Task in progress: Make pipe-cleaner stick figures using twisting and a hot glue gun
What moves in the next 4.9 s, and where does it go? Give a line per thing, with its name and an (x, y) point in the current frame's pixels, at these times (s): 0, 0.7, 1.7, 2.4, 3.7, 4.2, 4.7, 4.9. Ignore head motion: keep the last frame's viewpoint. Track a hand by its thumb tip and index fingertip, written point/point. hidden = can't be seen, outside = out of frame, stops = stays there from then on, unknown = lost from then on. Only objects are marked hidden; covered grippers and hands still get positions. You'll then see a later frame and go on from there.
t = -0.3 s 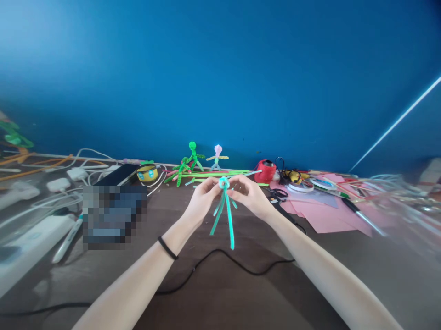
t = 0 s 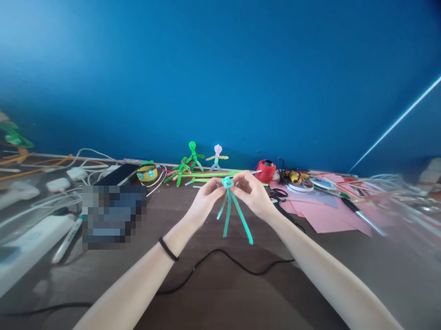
teal pipe-cleaner figure: (228, 193) (231, 193) (233, 193) (222, 187) (231, 186) stops
left hand: (229, 187)/(226, 189) (238, 198)/(230, 190) (240, 198)/(227, 193) (229, 188)/(223, 188) (231, 192)/(229, 200) stops
right hand: (229, 188)/(233, 184) (228, 189)/(232, 187) (231, 186)/(233, 188) (235, 181)/(235, 180) stops

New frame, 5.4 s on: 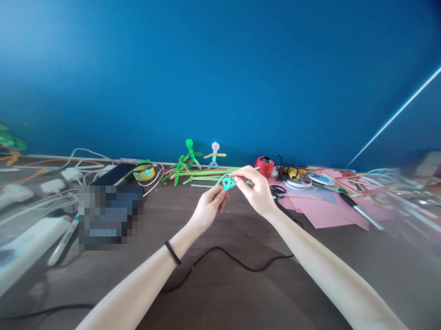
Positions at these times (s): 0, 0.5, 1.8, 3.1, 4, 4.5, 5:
teal pipe-cleaner figure: (227, 184) (224, 187) (225, 191) (225, 194) (225, 185) (227, 186) (223, 187)
right hand: (236, 178)/(229, 177) (231, 182)/(230, 185) (228, 185)/(234, 189) (229, 183)/(232, 187) (232, 180)/(228, 180) (231, 185)/(227, 183) (231, 185)/(224, 180)

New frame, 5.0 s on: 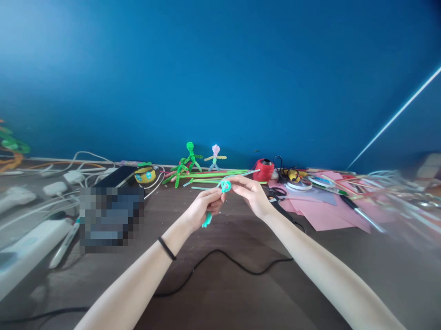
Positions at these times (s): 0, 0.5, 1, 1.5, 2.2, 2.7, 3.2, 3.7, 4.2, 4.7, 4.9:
teal pipe-cleaner figure: (224, 190) (222, 195) (223, 195) (225, 207) (228, 201) (221, 195) (218, 193) (218, 192) (219, 193) (216, 198) (215, 198)
left hand: (224, 194)/(222, 202) (219, 199)/(214, 207) (220, 198)/(215, 206) (228, 202)/(239, 204) (228, 202)/(236, 194) (225, 197)/(226, 184) (223, 201)/(222, 178) (224, 201)/(221, 177) (221, 199)/(221, 180) (218, 201)/(221, 191) (217, 202)/(219, 193)
right hand: (232, 187)/(225, 182) (229, 192)/(223, 188) (230, 187)/(224, 186) (228, 191)/(230, 191) (229, 186)/(228, 183) (228, 193)/(234, 200) (230, 205)/(235, 217) (229, 205)/(236, 217) (226, 210)/(234, 219) (219, 217)/(230, 224) (219, 217)/(231, 224)

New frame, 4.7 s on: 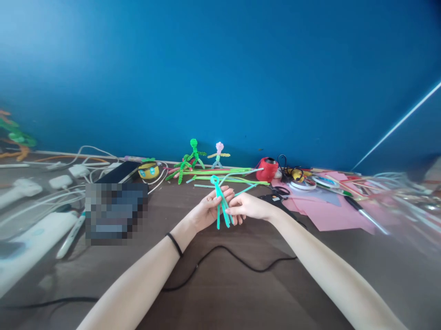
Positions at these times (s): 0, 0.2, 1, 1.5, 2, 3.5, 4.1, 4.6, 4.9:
teal pipe-cleaner figure: (220, 194) (219, 195) (220, 194) (221, 195) (217, 196) (226, 189) (228, 191) stops
left hand: (222, 198)/(225, 188) (221, 198)/(223, 190) (223, 199)/(224, 191) (223, 199)/(225, 191) (218, 191)/(216, 201) (229, 189)/(227, 193) (224, 189)/(227, 186) stops
right hand: (224, 213)/(234, 221) (223, 213)/(235, 221) (228, 215)/(238, 225) (229, 215)/(241, 225) (232, 203)/(233, 211) (230, 189)/(232, 181) (233, 191)/(230, 183) stops

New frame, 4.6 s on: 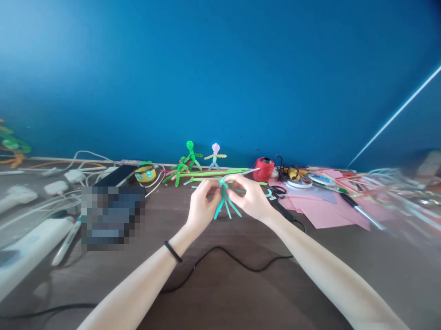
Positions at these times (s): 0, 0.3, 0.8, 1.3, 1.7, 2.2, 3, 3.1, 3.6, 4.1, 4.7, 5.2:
left hand: (218, 191)/(222, 191) (219, 190)/(222, 190) (220, 192)/(223, 190) (219, 194)/(223, 192) (230, 193)/(225, 191) (230, 193)/(223, 186) (224, 185)/(224, 187) (223, 184)/(223, 188) (219, 188)/(219, 196) (218, 187)/(221, 194) (219, 183)/(220, 193) (223, 185)/(217, 194)
right hand: (230, 192)/(224, 184) (228, 192)/(224, 184) (231, 189)/(226, 187) (233, 190)/(227, 191) (233, 188)/(227, 187) (232, 186)/(229, 185) (228, 188)/(230, 186) (228, 188)/(229, 186) (228, 188)/(228, 190) (228, 189)/(225, 188) (231, 185)/(229, 187) (232, 182)/(233, 186)

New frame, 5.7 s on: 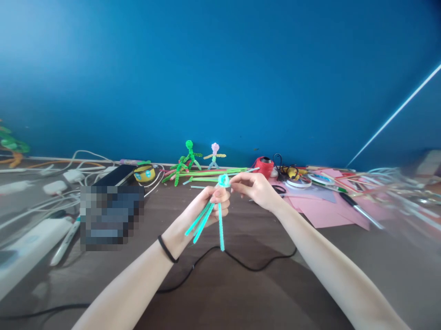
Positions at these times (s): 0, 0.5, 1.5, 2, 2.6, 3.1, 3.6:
teal pipe-cleaner figure: (220, 192) (232, 205) (226, 200) (220, 191) stops
left hand: (222, 190)/(213, 197) (230, 208)/(226, 220) (224, 202)/(223, 212) (222, 192)/(221, 202) (221, 187)/(221, 197) stops

